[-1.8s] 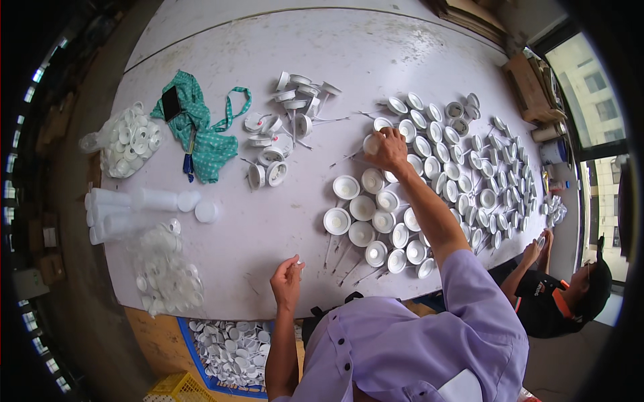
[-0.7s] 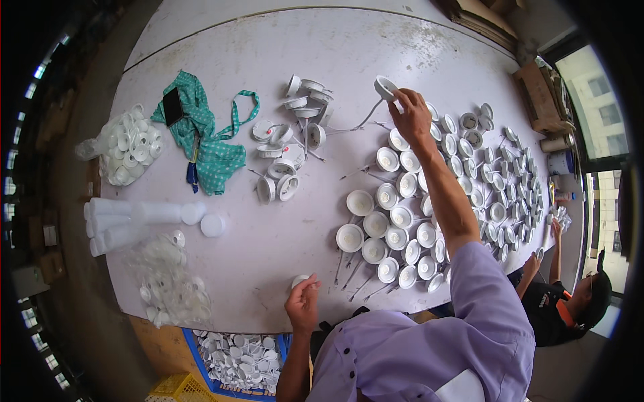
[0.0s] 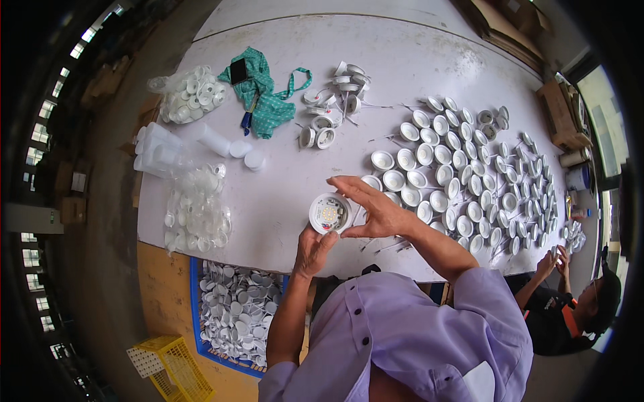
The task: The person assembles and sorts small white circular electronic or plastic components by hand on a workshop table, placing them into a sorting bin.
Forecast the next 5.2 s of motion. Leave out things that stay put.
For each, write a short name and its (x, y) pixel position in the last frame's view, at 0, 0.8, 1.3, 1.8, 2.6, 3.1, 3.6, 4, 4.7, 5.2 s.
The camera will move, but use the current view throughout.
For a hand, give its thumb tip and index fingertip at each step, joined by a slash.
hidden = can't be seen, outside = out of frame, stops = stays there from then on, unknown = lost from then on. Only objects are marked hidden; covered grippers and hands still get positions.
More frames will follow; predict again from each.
white round lamp housing with wire: (330, 213) (316, 233) (294, 253) (299, 255) (304, 246) (307, 244) (313, 242) (317, 238) (349, 183) (391, 142)
white reflector cone: hidden hidden (321, 221) (324, 221) (305, 246) (308, 244) (313, 241) (317, 238) (349, 183) (391, 141)
left hand: (332, 232)/(331, 212) (313, 242)/(316, 233) (288, 260)/(293, 254) (292, 257)/(298, 257) (291, 251)/(302, 250) (301, 249)/(304, 248) (306, 245)/(310, 244) (308, 242)/(314, 242) (336, 199)/(333, 194) (342, 191)/(343, 186)
right hand: (344, 237)/(333, 183) (320, 254)/(317, 217) (328, 236)/(319, 210) (329, 232)/(323, 211) (313, 261)/(301, 235) (318, 241)/(314, 221) (320, 237)/(323, 233) (325, 234)/(328, 228) (350, 199)/(348, 167) (386, 150)/(397, 136)

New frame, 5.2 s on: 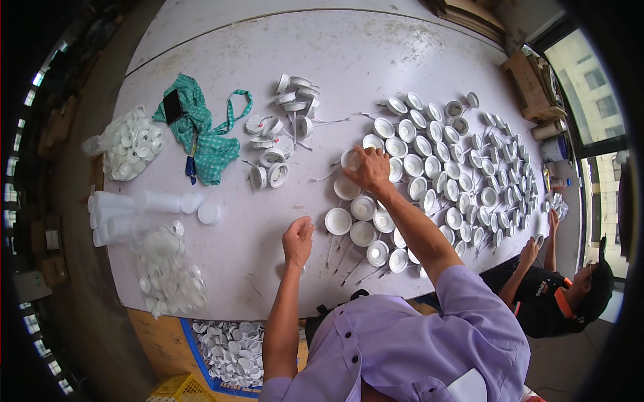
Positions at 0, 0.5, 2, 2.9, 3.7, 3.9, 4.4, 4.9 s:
white round lamp housing with wire: hidden hidden (312, 320) (275, 320) (286, 314) (286, 322) (290, 316) (291, 314)
white reflector cone: hidden hidden hidden (295, 263) (291, 296) (290, 301) (293, 292) (294, 291)
left hand: (308, 226)/(308, 219) (307, 238)/(310, 232) (314, 299)/(311, 280) (286, 311)/(285, 304) (296, 305)/(294, 298) (297, 307)/(294, 298) (297, 301)/(296, 293) (291, 297)/(290, 291)
right hand: (348, 172)/(358, 151) (344, 171)/(358, 154) (322, 272)/(307, 266) (302, 274)/(290, 255) (304, 306)/(283, 287) (301, 309)/(280, 291) (299, 288)/(296, 278) (298, 289)/(301, 280)

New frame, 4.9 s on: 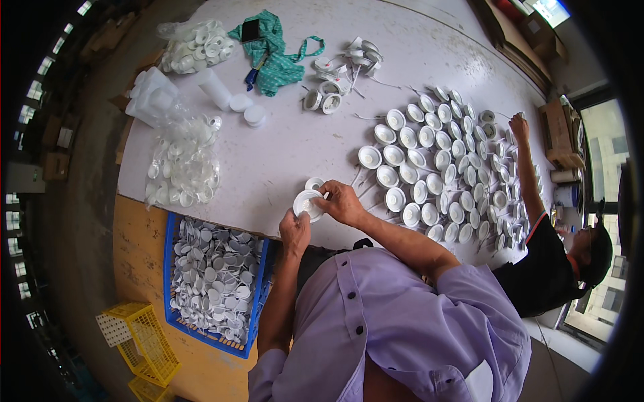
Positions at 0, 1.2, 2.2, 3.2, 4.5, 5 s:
white round lamp housing with wire: (309, 206) (353, 168) (438, 81) stops
white round lamp housing with wire: hidden hidden (364, 82) (375, 99) (307, 184) (285, 207)
white reflector cone: (309, 206) (350, 170) (436, 84) hidden hidden hidden
left hand: (304, 212)/(303, 209) (330, 191)/(330, 188) (320, 201)/(322, 198) (337, 186)/(334, 177) (311, 199)/(309, 194) (288, 221)/(288, 216)
right hand: (315, 202)/(320, 196) (350, 188)/(346, 154) (433, 89)/(438, 80) (388, 95)/(382, 95) (322, 176)/(320, 173) (320, 201)/(316, 175)

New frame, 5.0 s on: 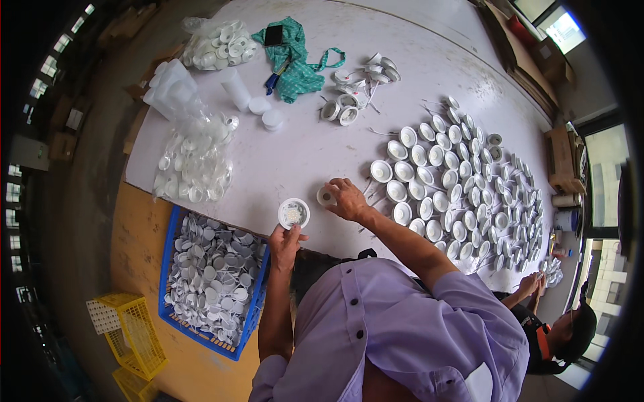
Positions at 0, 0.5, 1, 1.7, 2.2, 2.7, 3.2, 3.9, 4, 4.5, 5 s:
white round lamp housing with wire: (294, 213) (303, 212) (312, 212) (316, 213) (327, 206) (369, 172) (437, 104) stops
white round lamp housing with wire: hidden hidden hidden hidden hidden hidden hidden (389, 79) (389, 79) (389, 67) (381, 111)
white reflector cone: (327, 195) (323, 199) (313, 213) (317, 213) (328, 205) (373, 169) (438, 102) hidden hidden hidden hidden
left hand: (297, 226)/(297, 221) (305, 225)/(305, 223) (312, 225)/(313, 222) (310, 220)/(313, 215) (322, 216)/(321, 215) (343, 196)/(341, 191) (323, 203)/(324, 201) (328, 207)/(331, 205) (324, 210)/(327, 208) (320, 209)/(322, 205) (353, 143)/(349, 133)
right hand: (329, 210)/(327, 184) (328, 214)/(327, 186) (320, 232)/(310, 201) (325, 209)/(326, 204) (332, 227)/(328, 186) (368, 190)/(368, 157) (434, 114)/(437, 97) (414, 92)/(418, 84) (395, 76)/(399, 73) (388, 71)/(392, 70) (390, 129)/(390, 115)

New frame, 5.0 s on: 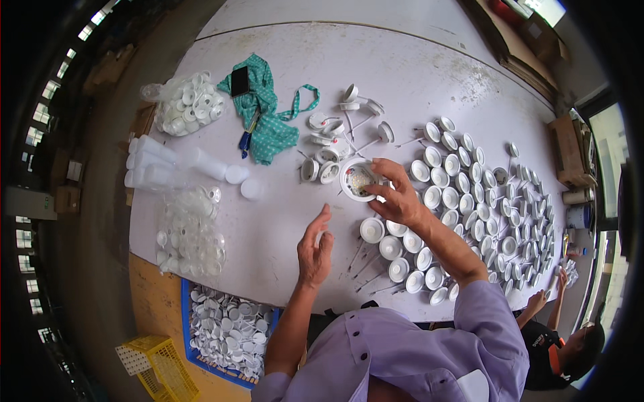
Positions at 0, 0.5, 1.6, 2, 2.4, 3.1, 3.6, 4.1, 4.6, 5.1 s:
white round lamp housing with wire: (359, 179) (341, 275) (280, 287) (286, 291) (289, 287) (301, 288) (306, 288) (310, 286) (316, 283) (373, 207)
white reflector cone: (318, 263) (318, 263) (318, 263) (320, 258) (320, 257) (302, 288) (307, 286) (311, 284) (317, 281) (372, 206)
left hand: (329, 233)/(326, 212) (323, 286)/(337, 275) (283, 300)/(280, 290) (288, 303)/(286, 290) (289, 300)/(290, 291) (299, 296)/(302, 287) (304, 294)/(306, 288) (306, 289)/(309, 281) (316, 285)/(317, 277) (344, 245)/(340, 237)
right hand: (372, 198)/(367, 190) (360, 288)/(341, 261) (328, 272)/(322, 244) (327, 270)/(320, 247) (327, 270)/(321, 246) (313, 303)/(300, 277) (314, 284)/(312, 274) (318, 282)/(317, 274) (322, 302)/(310, 269) (370, 225)/(369, 189)

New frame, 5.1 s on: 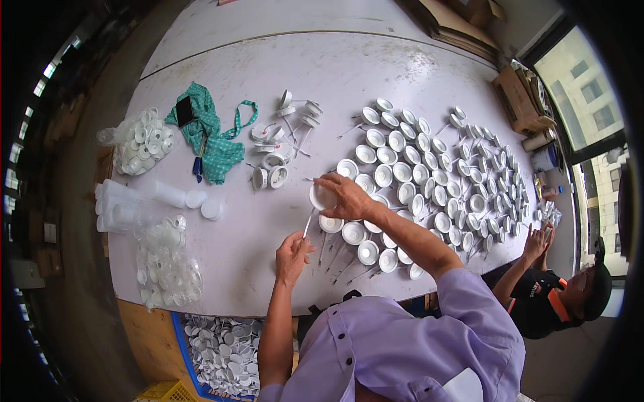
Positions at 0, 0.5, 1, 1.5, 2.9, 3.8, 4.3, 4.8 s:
white round lamp housing with wire: (323, 196) (356, 131) stops
white round lamp housing with wire: (310, 120) (310, 120) (310, 120) (315, 120) (284, 283) (263, 296) (276, 290) (282, 291)
white reflector cone: (323, 196) (356, 132) (357, 131) hidden hidden hidden hidden hidden
white reflector cone: (285, 262) (285, 262) (285, 262) (285, 262) hidden (290, 260) (281, 287) (284, 285)
left hand: (306, 240)/(303, 234) (301, 252)/(301, 248) (306, 257)/(307, 252) (301, 261)/(302, 255) (294, 284)/(291, 269) (273, 302)/(270, 294) (283, 297)/(281, 290) (284, 294)/(285, 287)
right hand: (326, 215)/(317, 181) (354, 145)/(355, 123) (355, 143)/(357, 124) (314, 129)/(319, 124) (298, 273)/(289, 260) (299, 272)/(289, 250) (293, 297)/(276, 276) (290, 279)/(285, 272)

